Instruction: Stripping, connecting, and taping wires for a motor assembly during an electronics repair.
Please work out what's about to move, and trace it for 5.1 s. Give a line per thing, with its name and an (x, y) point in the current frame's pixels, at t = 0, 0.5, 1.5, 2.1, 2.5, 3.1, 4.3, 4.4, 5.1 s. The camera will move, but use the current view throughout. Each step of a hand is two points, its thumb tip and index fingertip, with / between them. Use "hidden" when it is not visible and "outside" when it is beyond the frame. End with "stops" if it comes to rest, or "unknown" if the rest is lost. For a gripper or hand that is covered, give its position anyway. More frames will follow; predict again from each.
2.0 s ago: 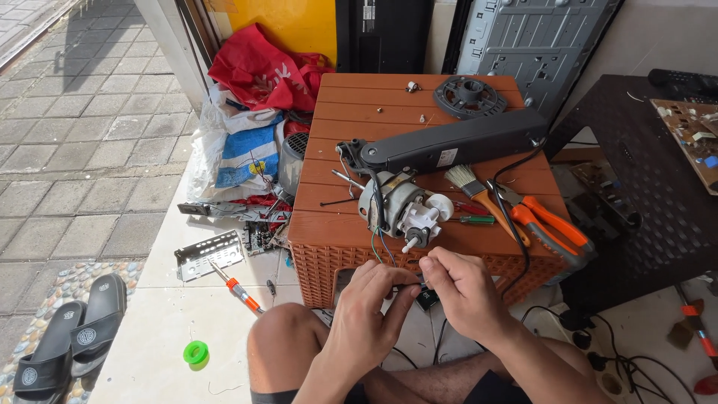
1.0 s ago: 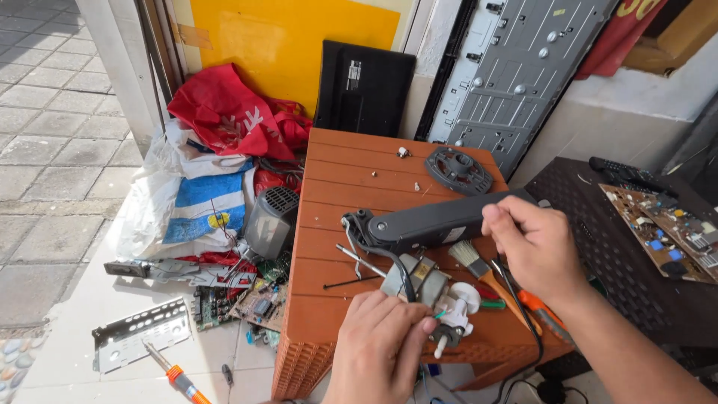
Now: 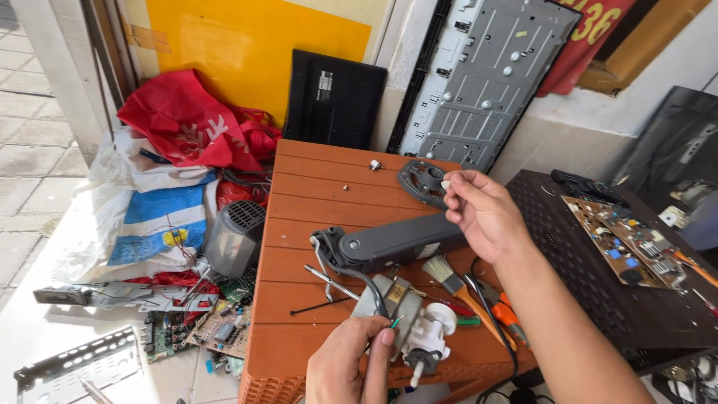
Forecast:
orange-handled pliers: (503, 313) (503, 313) (510, 313) (551, 321) outside (469, 396) stops
small white wire cap: (445, 185) (487, 316) hidden hidden hidden hidden hidden hidden hidden
thin green motor wires: (395, 323) (455, 366) (393, 381) (399, 381) (428, 403) (451, 403) stops
left hand: (388, 337)/(393, 338) (448, 378)/(449, 366) (431, 376)/(426, 354) (426, 371)/(418, 354) (456, 392)/(445, 380) (467, 386)/(461, 372) (467, 389)/(465, 370) (467, 387)/(465, 370) (464, 382)/(460, 367)
right hand: (457, 182)/(451, 183) (493, 301)/(481, 309) (514, 327)/(514, 306) (567, 375)/(553, 357) outside outside outside outside outside

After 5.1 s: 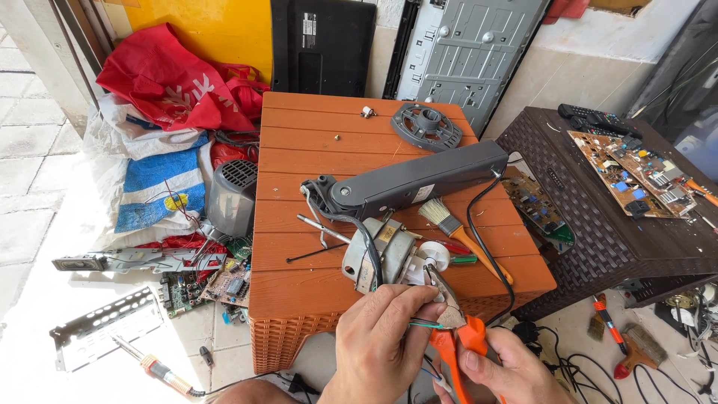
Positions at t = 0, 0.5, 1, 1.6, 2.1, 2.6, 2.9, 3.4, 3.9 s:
orange-handled pliers: (458, 334) (455, 341) (453, 341) (451, 345) stops
left hand: (437, 307)/(431, 293) (437, 310)/(431, 296) (434, 306)/(429, 294) (428, 303)/(423, 291) (427, 306)/(423, 292) (426, 308)/(422, 294) (427, 306)/(421, 294) (427, 310)/(424, 296) (419, 307)/(417, 293)
right hand: (470, 353)/(441, 343) (470, 366)/(460, 378) (469, 368)/(460, 372) (469, 373)/(457, 379) (463, 373)/(436, 374) (465, 373)/(453, 370) (466, 373)/(458, 377) (462, 379)/(456, 378) (465, 370)/(447, 357)

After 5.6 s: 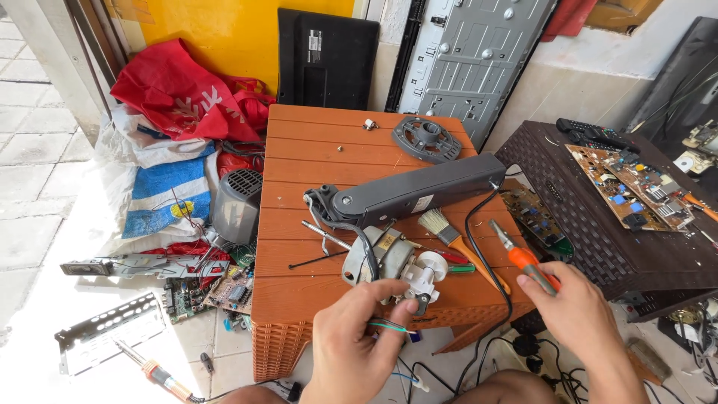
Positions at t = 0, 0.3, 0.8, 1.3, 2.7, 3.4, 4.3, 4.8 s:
orange-handled pliers: (525, 260) (500, 251) hidden hidden (519, 256) stops
thin green motor wires: (388, 327) (397, 332) (370, 325) (349, 320) stops
left hand: (408, 306)/(403, 292) (414, 313)/(408, 296) (396, 360)/(382, 319) outside outside outside outside outside
right hand: (524, 283)/(537, 279) (501, 267)/(505, 249) unknown

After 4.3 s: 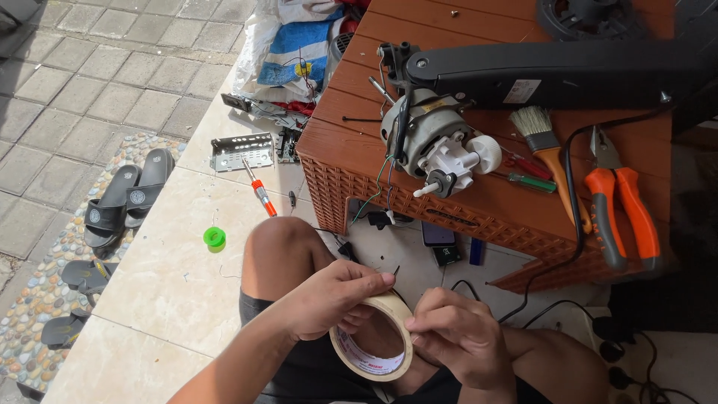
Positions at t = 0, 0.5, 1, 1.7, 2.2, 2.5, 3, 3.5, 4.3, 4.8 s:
roll of masking tape: (372, 334) (334, 325) (290, 321) (270, 345) (276, 293) (278, 272) (284, 279) (304, 312) (323, 263) (298, 261)
left hand: (386, 278)/(365, 304) (366, 271)/(343, 293) (370, 272)/(348, 292) (362, 273)/(340, 296) (340, 262)/(349, 290) (347, 284)/(358, 272) (347, 266)/(360, 283) (365, 265)/(356, 300) (355, 354)/(364, 348) (364, 288)/(368, 275)
right hand: (411, 340)/(408, 331) (384, 314)/(384, 310) (374, 313)/(374, 311) (370, 332)/(372, 326) (387, 307)/(382, 287) (389, 299)/(387, 273) (393, 303)/(385, 292) (379, 343)/(405, 336) (382, 370)/(386, 363) (408, 290)/(407, 291)

